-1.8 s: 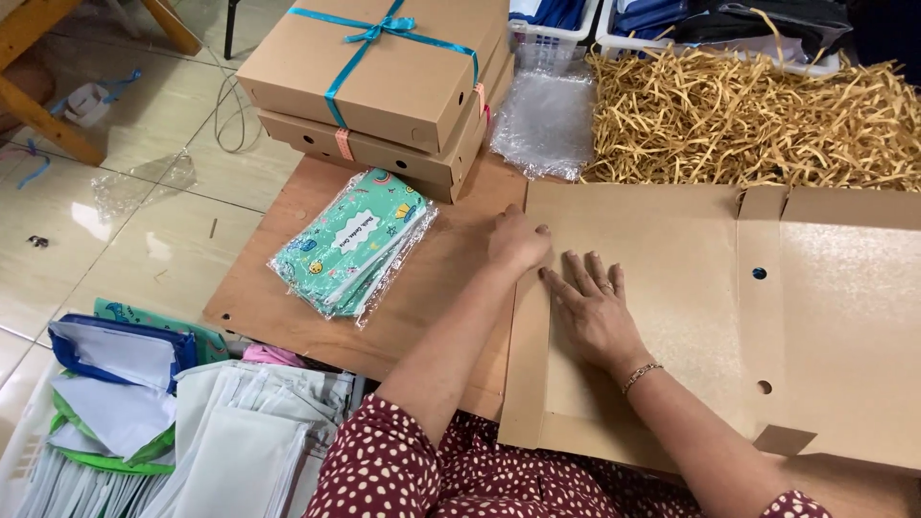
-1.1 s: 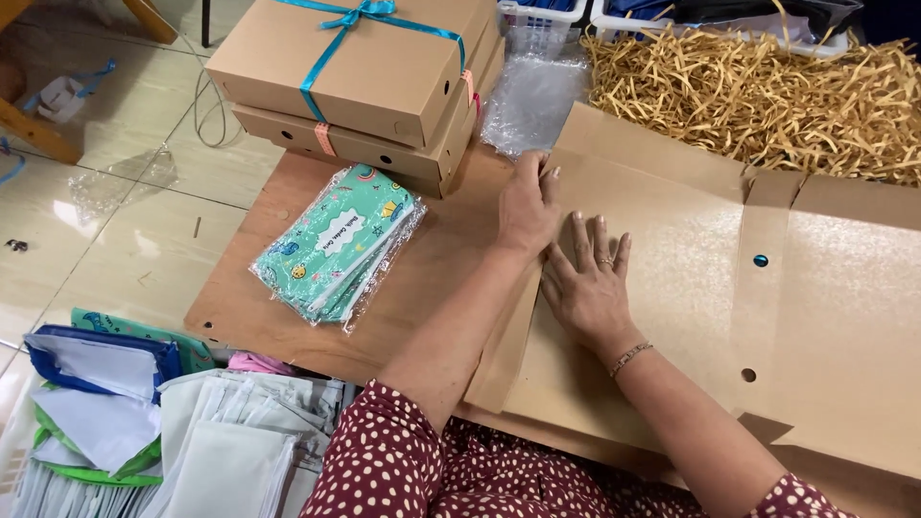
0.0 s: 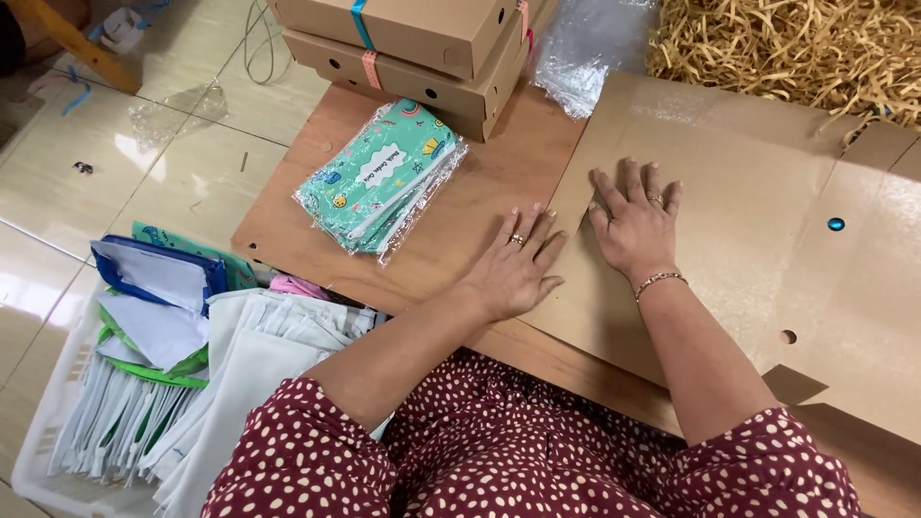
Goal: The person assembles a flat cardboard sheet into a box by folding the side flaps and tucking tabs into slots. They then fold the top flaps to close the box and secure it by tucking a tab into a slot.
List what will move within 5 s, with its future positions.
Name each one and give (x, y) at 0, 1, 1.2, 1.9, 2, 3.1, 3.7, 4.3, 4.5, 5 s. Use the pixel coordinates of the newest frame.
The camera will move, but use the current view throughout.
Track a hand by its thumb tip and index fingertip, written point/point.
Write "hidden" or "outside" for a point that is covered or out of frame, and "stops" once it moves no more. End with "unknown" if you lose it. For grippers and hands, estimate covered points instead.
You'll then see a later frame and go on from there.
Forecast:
brown cardboard box blank: (777, 273) (791, 279) (792, 274) (788, 275) (789, 273) (808, 286) (812, 285) (805, 276) (803, 275) (789, 285)
left hand: (564, 282)/(564, 235) (578, 232)/(578, 191) (578, 233)/(578, 189) (576, 237)/(576, 191) (577, 237)/(576, 190) (594, 230)/(564, 182) (599, 170)/(573, 154) (585, 180)/(572, 150) (564, 165)/(568, 157) (529, 198)/(529, 189)
right hand: (590, 207)/(594, 175) (588, 208)/(594, 177) (593, 205)/(601, 171) (594, 178)/(599, 147) (592, 167)/(605, 136) (758, 279)/(771, 244) (759, 278)/(768, 243) (755, 279)/(770, 243) (750, 297)/(776, 251) (702, 329)/(717, 306)

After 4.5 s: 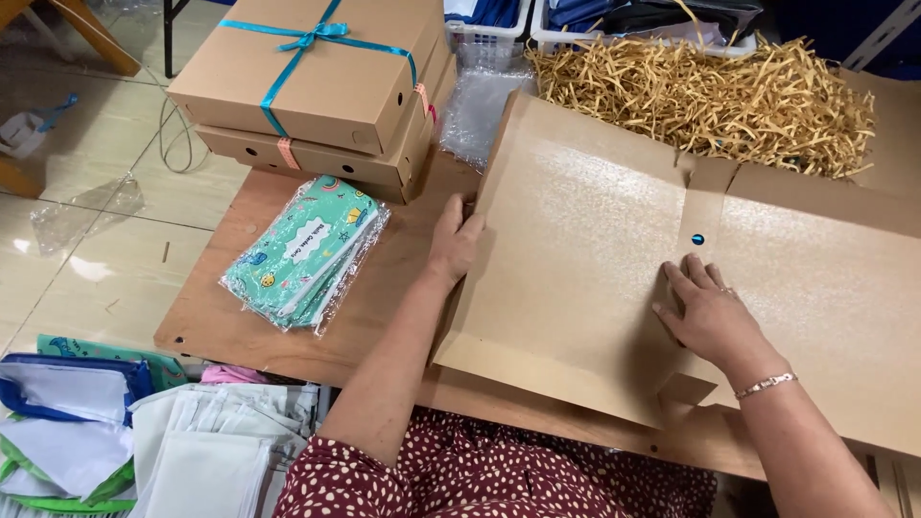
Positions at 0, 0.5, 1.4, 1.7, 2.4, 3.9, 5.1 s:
left hand: (480, 216)/(482, 207) (455, 248)/(455, 240) (511, 196)/(558, 223) (516, 201)/(546, 211) (479, 190)/(521, 193) (622, 325)/(612, 333) (652, 314)/(631, 304)
right hand: (658, 307)/(670, 263) (621, 342)/(633, 319) (654, 359)/(656, 326) (651, 351)/(657, 326) (629, 408)/(623, 391) (686, 372)/(698, 306) (710, 371)/(708, 372)

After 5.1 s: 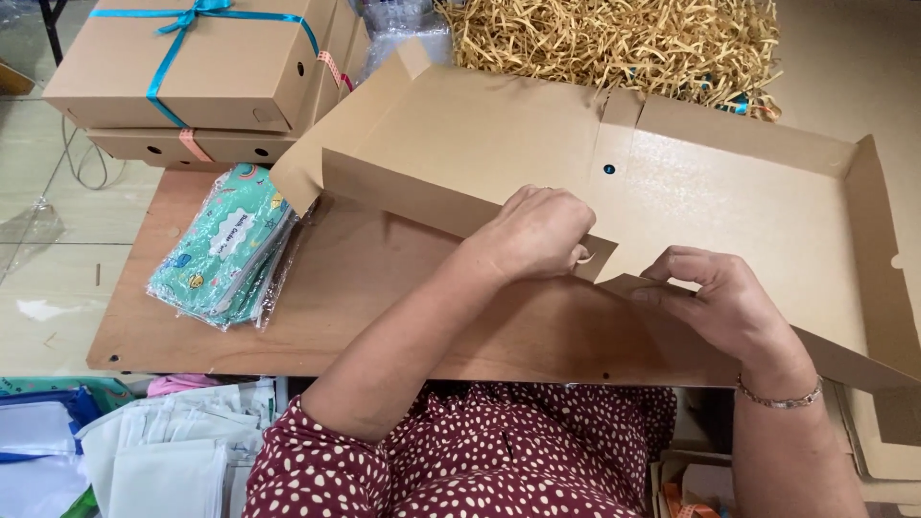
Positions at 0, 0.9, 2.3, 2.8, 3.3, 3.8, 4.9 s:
brown cardboard box blank: (607, 206) (652, 199) (608, 212) (608, 205) (602, 198) (592, 214) (592, 217)
left hand: (580, 251)/(559, 245) (653, 263)/(644, 277) (578, 278)/(576, 287) (618, 281)/(617, 285) (601, 279)/(599, 284) (522, 325)/(523, 277) (474, 295)/(476, 322)
right hand: (639, 296)/(637, 297) (643, 277)/(654, 293) (658, 316)/(674, 326) (656, 295)/(677, 289) (669, 244)/(671, 262) (694, 303)/(694, 312) (577, 309)/(580, 310)

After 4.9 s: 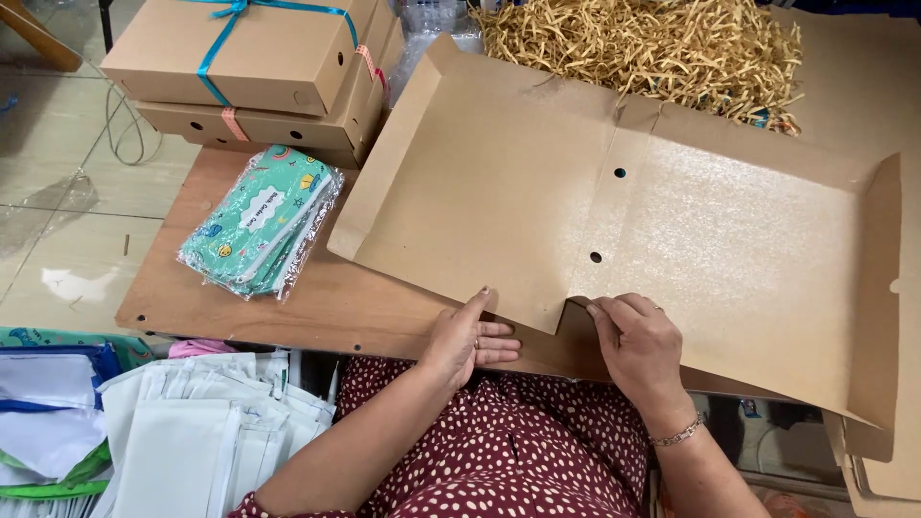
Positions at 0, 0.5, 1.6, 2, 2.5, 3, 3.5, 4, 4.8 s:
brown cardboard box blank: (612, 219) (612, 219) (758, 226) (758, 214) (785, 211) (789, 229) (801, 222) (789, 222) (788, 201)
left hand: (491, 285)/(490, 315) (492, 255)/(487, 272) (540, 282)/(551, 218) (618, 277)/(616, 202) (653, 250)/(630, 221) (661, 233)/(655, 236) (683, 276)/(687, 251) (691, 238)/(695, 218) (682, 246)/(641, 207)
right hand: (591, 308)/(593, 309) (593, 310)/(592, 308) (586, 289)/(593, 280) (690, 283)/(669, 293) (761, 258)/(728, 289) (690, 285)/(729, 273) (759, 223)/(764, 243) (754, 216)/(754, 216) (715, 192)/(718, 196)

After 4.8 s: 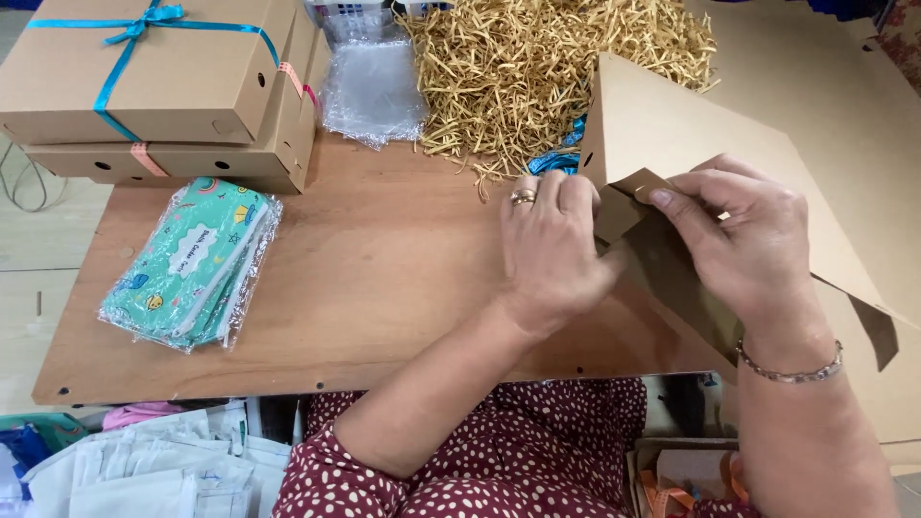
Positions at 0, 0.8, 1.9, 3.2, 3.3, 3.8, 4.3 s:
brown cardboard box blank: (719, 194) (704, 192) (707, 193) (726, 188) (719, 164) (713, 167) (710, 179)
left hand: (629, 245)/(586, 211) (566, 211)/(572, 199) (600, 241)/(602, 234) (639, 188)/(608, 225) (630, 194)/(611, 214) (633, 198)/(612, 222) (629, 217)/(614, 231)
right hand: (653, 191)/(657, 194) (580, 278)/(620, 214) (639, 219)/(640, 220) (664, 173)/(673, 183) (641, 185)/(649, 194) (640, 204)/(644, 206) (633, 204)/(638, 206)

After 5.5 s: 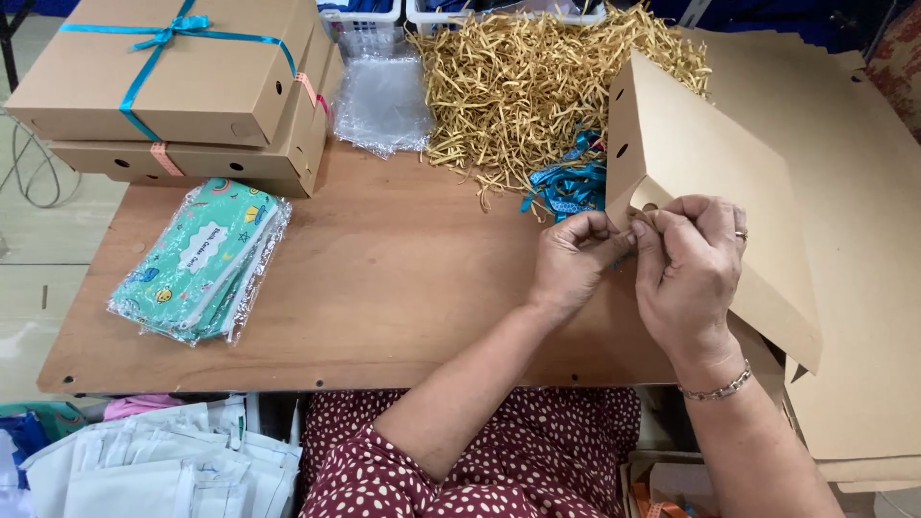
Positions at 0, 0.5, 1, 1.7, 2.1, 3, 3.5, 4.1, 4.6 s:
left hand: (640, 238)/(625, 233) (640, 244)/(623, 241) (628, 248)/(616, 250) (625, 249)/(608, 259) (629, 247)/(618, 246) (619, 248)/(609, 238) (623, 250)/(611, 239) (618, 242)/(612, 233) (607, 232)/(598, 252)
right hand: (641, 216)/(647, 230) (632, 221)/(648, 236) (628, 227)/(640, 230) (637, 235)/(642, 243) (632, 239)/(646, 247) (616, 240)/(632, 241) (614, 239)/(628, 244) (623, 241)/(633, 237) (622, 257)/(628, 257)

